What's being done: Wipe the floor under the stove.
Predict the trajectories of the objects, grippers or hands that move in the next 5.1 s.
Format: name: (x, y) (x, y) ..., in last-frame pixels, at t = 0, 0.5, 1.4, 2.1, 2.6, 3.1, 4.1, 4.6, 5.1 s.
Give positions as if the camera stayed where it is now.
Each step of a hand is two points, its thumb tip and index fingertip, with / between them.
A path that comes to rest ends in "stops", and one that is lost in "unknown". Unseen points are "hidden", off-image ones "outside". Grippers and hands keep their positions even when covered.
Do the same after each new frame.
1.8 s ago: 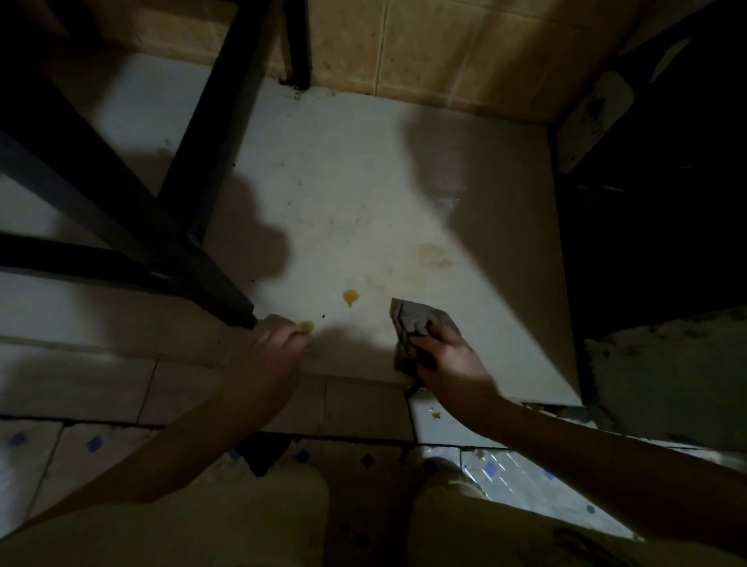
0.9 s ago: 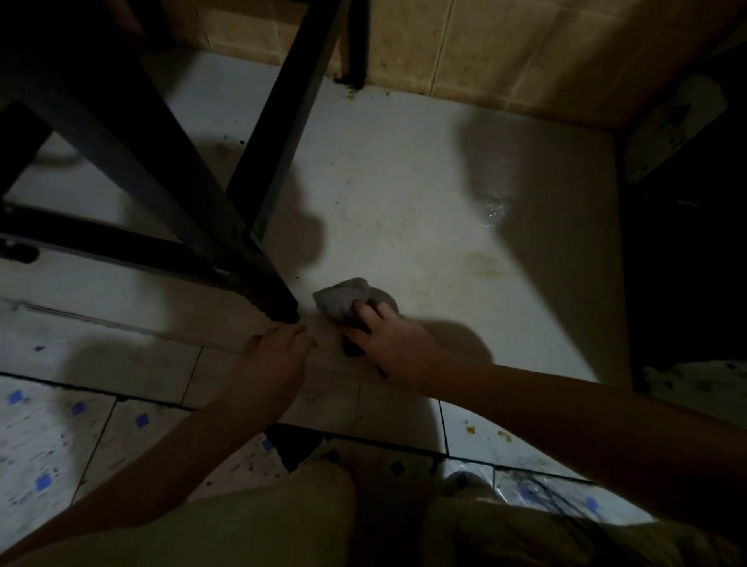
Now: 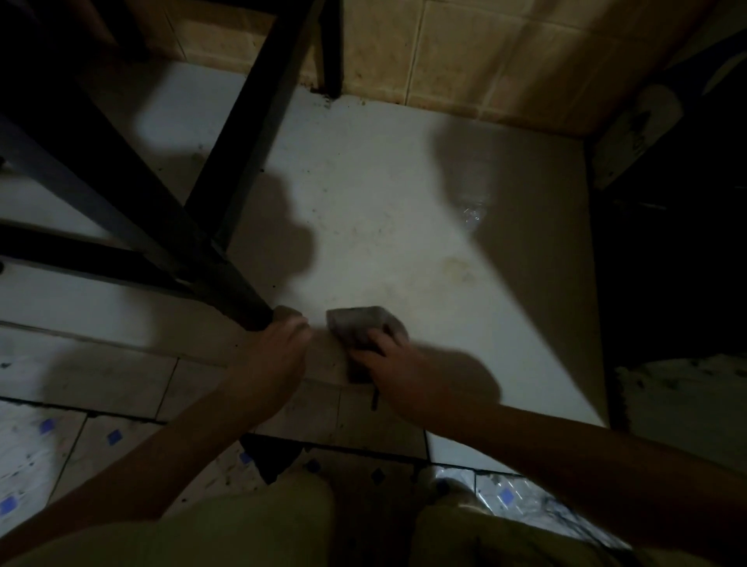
grey cleaning rag: (362, 331) (343, 304) (403, 353) (537, 328) (432, 310) (548, 230) (527, 159) (417, 193) (550, 251)
left hand: (306, 344)/(319, 317) (277, 365)/(291, 340) (336, 326)/(348, 322) (341, 306)/(358, 294) (362, 279)/(378, 264) (362, 247)/(376, 230) (359, 200)/(366, 177) (380, 186)/(377, 176) (372, 240)/(386, 228)
right hand: (370, 374)/(346, 345) (360, 328)/(346, 298) (416, 392)/(392, 356) (536, 351)/(534, 318) (451, 351)/(433, 307) (538, 246)/(543, 229) (524, 170)/(524, 162) (428, 215)/(414, 195) (547, 268)/(548, 245)

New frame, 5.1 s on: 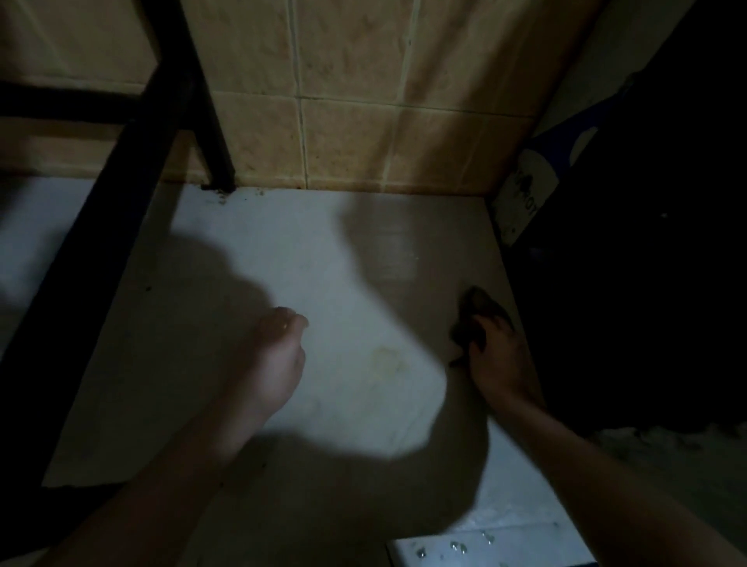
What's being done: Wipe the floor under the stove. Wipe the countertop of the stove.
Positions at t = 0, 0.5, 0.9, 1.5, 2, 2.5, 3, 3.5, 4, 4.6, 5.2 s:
grey cleaning rag: (476, 319) (284, 390) (291, 461) (279, 483) outside hidden hidden hidden hidden hidden hidden
left hand: (285, 355)/(299, 338) (223, 409)/(227, 391) (176, 562)/(189, 489) outside outside unknown
right hand: (478, 338)/(473, 313) (299, 454)/(271, 397) (324, 530)/(277, 477) (306, 549)/(260, 509) outside unknown

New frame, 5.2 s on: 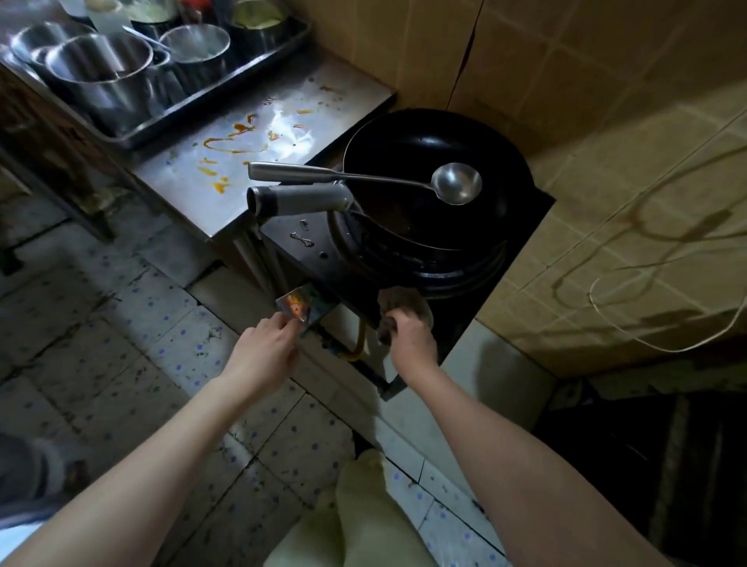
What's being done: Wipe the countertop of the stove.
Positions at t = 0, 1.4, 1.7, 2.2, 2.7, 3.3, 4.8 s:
grey cleaning rag: (403, 310) (339, 269) (306, 250) (310, 242) (289, 212) (303, 212) (244, 180)
left hand: (295, 347)/(299, 321) (202, 256)/(216, 241) (181, 229)/(196, 218) (195, 203)/(210, 192) (191, 153)/(209, 146) (203, 150)/(222, 147) (153, 153)/(170, 146)
right hand: (398, 325)/(387, 313) (336, 285)/(334, 270) (307, 262)/(300, 256) (316, 266)/(323, 257) (279, 227)/(288, 212) (282, 211)/(298, 217) (240, 191)/(253, 174)

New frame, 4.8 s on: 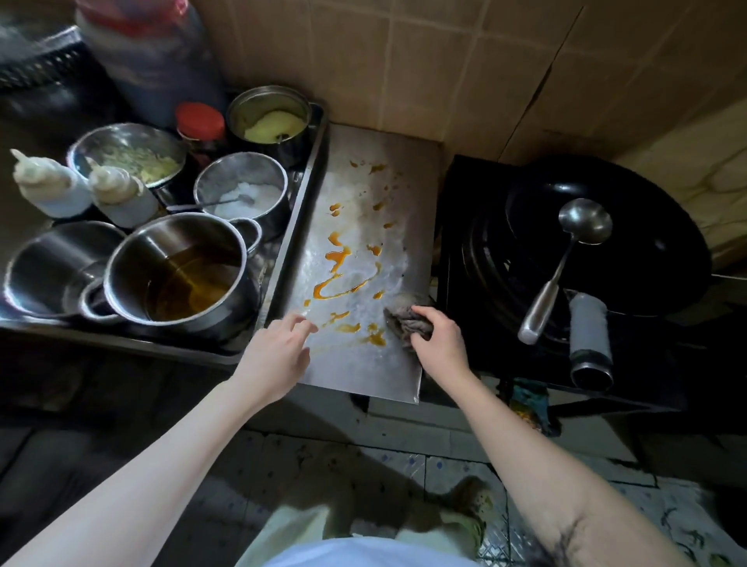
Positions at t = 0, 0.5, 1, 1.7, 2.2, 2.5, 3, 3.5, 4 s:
grey cleaning rag: (407, 320) (370, 325) (299, 328) (369, 292) (318, 280) (373, 268) (311, 270) (381, 246) (323, 280)
left hand: (308, 348)/(314, 327) (274, 382)/(279, 360) (227, 407)/(230, 387) (274, 368)/(277, 349) (279, 346)/(285, 328) (295, 332)/(302, 315) (293, 320)/(301, 306) (303, 314)/(312, 297) (301, 313)/(308, 298)
right hand: (415, 335)/(411, 308) (372, 350)/(361, 325) (301, 353)/(282, 330) (384, 304)/(377, 280) (328, 292)/(312, 274) (388, 281)/(382, 260) (316, 286)/(303, 267) (392, 256)/(390, 237) (326, 301)/(316, 282)

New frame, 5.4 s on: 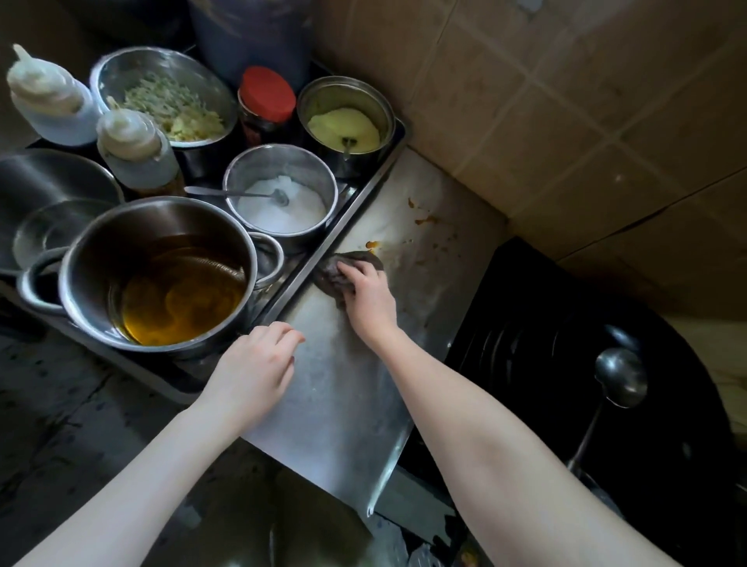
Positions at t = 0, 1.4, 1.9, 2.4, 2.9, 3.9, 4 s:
grey cleaning rag: (343, 272) (424, 257) (430, 218) (416, 223) (435, 193) (433, 206) (414, 209)
left hand: (290, 362)/(298, 341) (359, 280)/(365, 264) (366, 263)/(373, 247) (357, 275)/(363, 258) (346, 288)/(353, 268) (331, 314)/(339, 293) (329, 320)/(338, 299)
right hand: (349, 283)/(341, 262) (429, 275)/(426, 251) (438, 228)/(442, 207) (426, 235)/(420, 217) (441, 201)/(444, 185) (438, 214)/(439, 198) (420, 221)/(414, 203)

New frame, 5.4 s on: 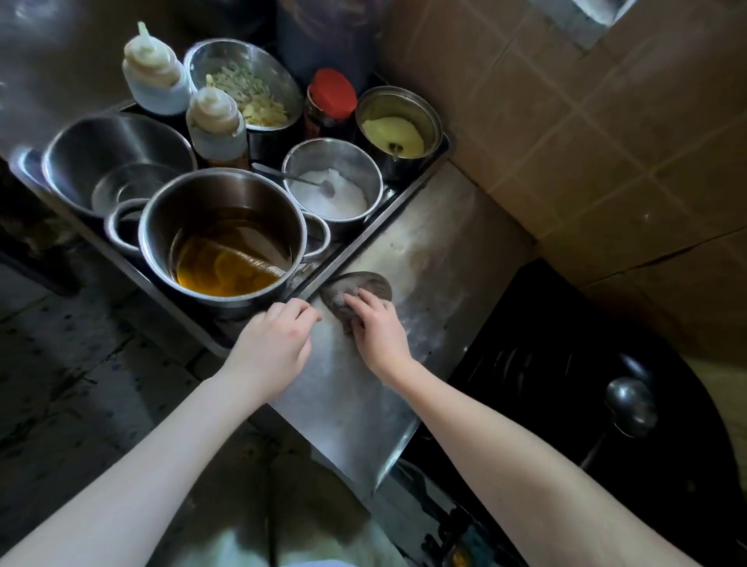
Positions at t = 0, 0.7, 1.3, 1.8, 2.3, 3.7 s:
grey cleaning rag: (354, 295) (446, 291) (381, 335) (363, 285) (339, 299) (456, 191)
left hand: (308, 336)/(316, 316) (313, 342)/(323, 324) (301, 349)/(311, 330) (266, 372)/(277, 352) (302, 343)/(315, 321) (361, 307)/(368, 291)
right hand: (360, 322)/(346, 296) (458, 305)/(456, 286) (388, 352)/(381, 328) (365, 304)/(356, 278) (357, 322)/(339, 298) (462, 200)/(464, 183)

